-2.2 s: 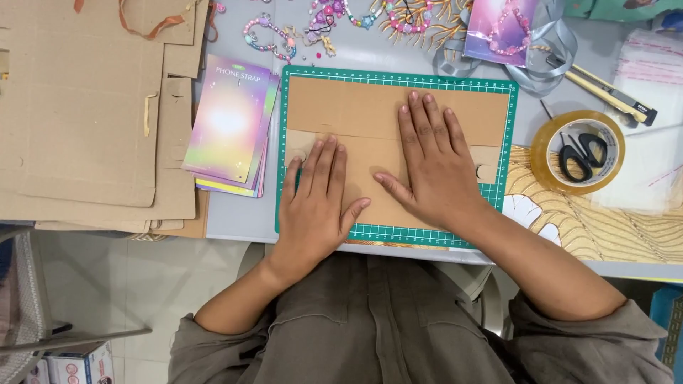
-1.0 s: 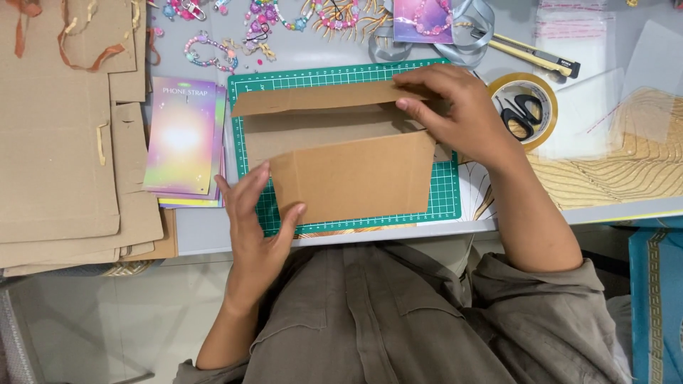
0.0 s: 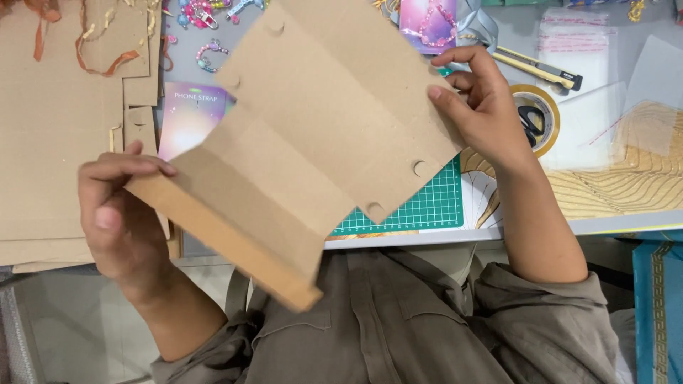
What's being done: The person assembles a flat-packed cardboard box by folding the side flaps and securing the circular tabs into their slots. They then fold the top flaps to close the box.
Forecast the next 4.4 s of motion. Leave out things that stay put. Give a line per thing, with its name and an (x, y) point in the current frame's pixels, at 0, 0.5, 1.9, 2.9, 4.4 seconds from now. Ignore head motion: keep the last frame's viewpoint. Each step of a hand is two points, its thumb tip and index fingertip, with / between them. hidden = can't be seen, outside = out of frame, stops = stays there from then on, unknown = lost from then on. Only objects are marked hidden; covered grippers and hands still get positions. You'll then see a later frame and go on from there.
brown die-cut cardboard box blank: (309, 144) (306, 126) (319, 110) (306, 115) (304, 111)
left hand: (112, 210)/(143, 173) (150, 175)/(165, 122) (339, 155)/(341, 125) (350, 203)/(345, 154) (363, 199)/(353, 148)
right hand: (432, 86)/(437, 65) (417, 126)/(415, 90) (398, 138)/(395, 120) (336, 223)/(343, 148) (339, 225)/(358, 146)

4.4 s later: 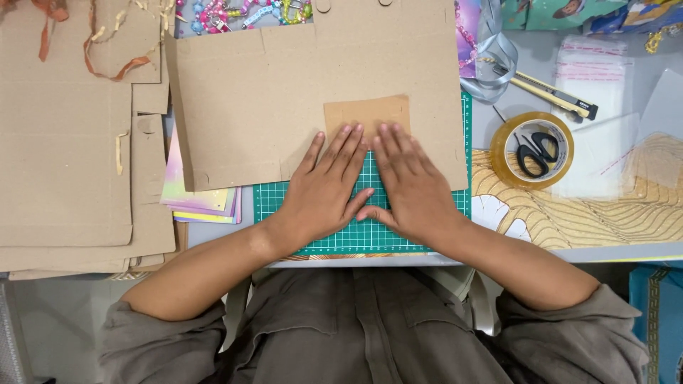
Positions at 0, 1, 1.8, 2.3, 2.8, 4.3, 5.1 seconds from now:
brown die-cut cardboard box blank: (320, 98) (336, 96) (330, 89) (320, 102) (323, 129) (320, 138) (327, 136)
left hand: (376, 192)/(367, 139) (379, 200)/(378, 146) (384, 197)/(379, 140) (383, 192)/(374, 149) (386, 196)/(378, 157) (359, 166)/(352, 122) (355, 142)/(351, 98)
right hand: (350, 218)/(372, 138) (363, 198)/(381, 150) (369, 195)/(383, 141) (426, 195)/(423, 161) (405, 92)/(408, 40) (348, 122)/(340, 93) (396, 118)/(391, 104)

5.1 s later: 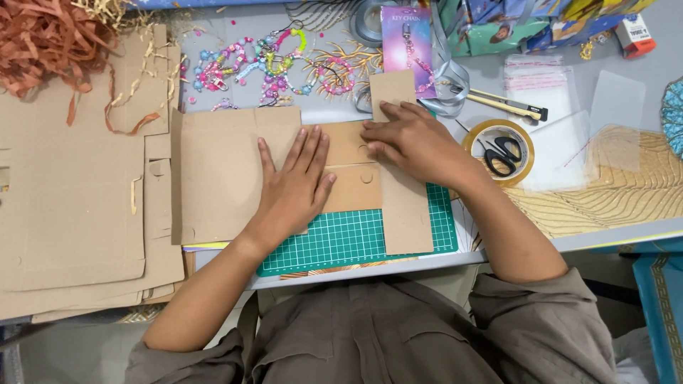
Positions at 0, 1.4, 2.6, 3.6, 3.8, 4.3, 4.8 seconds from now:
brown die-cut cardboard box blank: (309, 171) (309, 173) (285, 173) (288, 164) stops
left hand: (335, 173)/(328, 136) (338, 176)/(324, 139) (367, 167)/(361, 125) (374, 161)/(363, 120) (372, 158)/(361, 117) (367, 153)/(364, 118) (365, 150)/(365, 119)
right hand: (367, 148)/(362, 137) (322, 191)/(334, 127) (374, 125)/(360, 116) (373, 146)/(389, 108) (359, 145)/(369, 110) (407, 170)/(384, 116) (414, 184)/(409, 181)

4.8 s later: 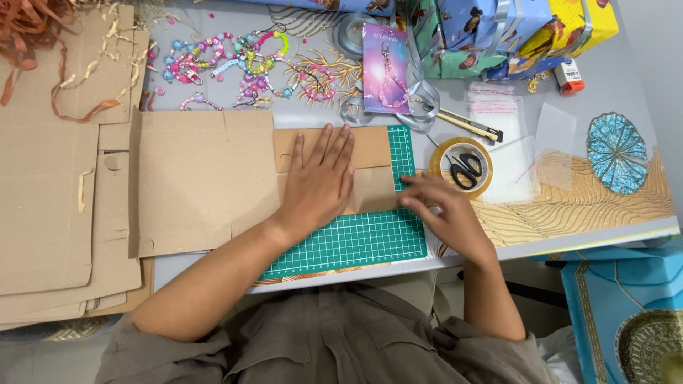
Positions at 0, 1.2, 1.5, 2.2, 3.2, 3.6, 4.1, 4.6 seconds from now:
brown die-cut cardboard box blank: (269, 179) (271, 175) (268, 175) (272, 177) (275, 173) (276, 174) (316, 166) (320, 157)
left hand: (353, 168)/(353, 137) (363, 176)/(353, 136) (363, 176)/(352, 135) (359, 188)/(365, 156) (353, 182)/(361, 170) (329, 161)/(334, 144) (152, 255)/(227, 214) (215, 211)/(235, 213)
right hand: (399, 204)/(394, 200) (349, 246)/(368, 198) (338, 256)/(360, 202) (378, 213)/(406, 165) (373, 221)/(400, 168) (393, 215)/(423, 169) (431, 132)/(411, 90) (353, 211)/(325, 176)

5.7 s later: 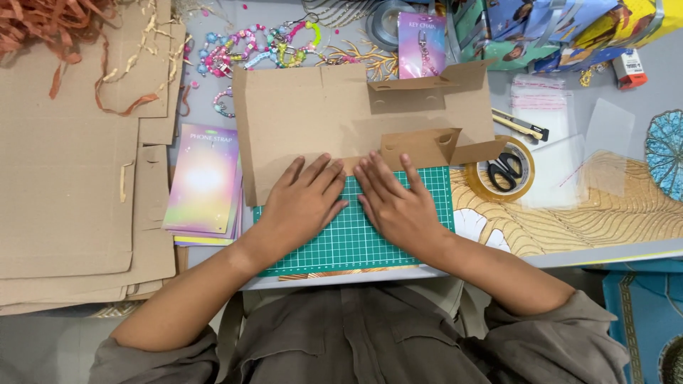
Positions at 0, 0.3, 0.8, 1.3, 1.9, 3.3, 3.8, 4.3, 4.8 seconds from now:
brown die-cut cardboard box blank: (363, 126) (361, 125) (362, 123) (371, 115) (373, 115) (369, 118) (372, 138) (370, 129) (296, 167)
left hand: (346, 203)/(345, 175) (351, 202)/(346, 176) (343, 196)/(345, 172) (312, 189)/(317, 166) (288, 174)/(296, 153) (265, 131)/(281, 124) (281, 162)/(280, 127) (261, 128)/(272, 111) (336, 295)/(315, 260)
right hand: (358, 195)/(353, 170) (351, 193)/(345, 165) (355, 187)/(350, 166) (328, 178)/(331, 172) (321, 200)/(318, 178) (313, 184)/(299, 166) (356, 226)/(337, 218) (344, 214)/(325, 202) (384, 164)/(368, 171)

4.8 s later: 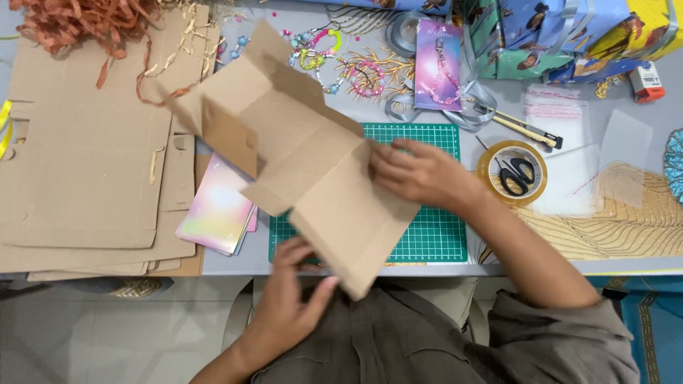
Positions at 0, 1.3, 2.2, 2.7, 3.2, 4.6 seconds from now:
brown die-cut cardboard box blank: (304, 160) (350, 130) (346, 127) (328, 128) (324, 125) (332, 116)
left hand: (335, 282)/(316, 247) (342, 174)/(339, 158) (352, 184)/(352, 179) (348, 186)/(345, 173) (379, 219)/(386, 172) (355, 189)/(362, 184)
right hand: (387, 162)/(372, 168) (376, 169)/(376, 164) (378, 175)/(377, 147) (408, 179)/(409, 171) (403, 169)/(405, 158) (416, 220)/(412, 210)

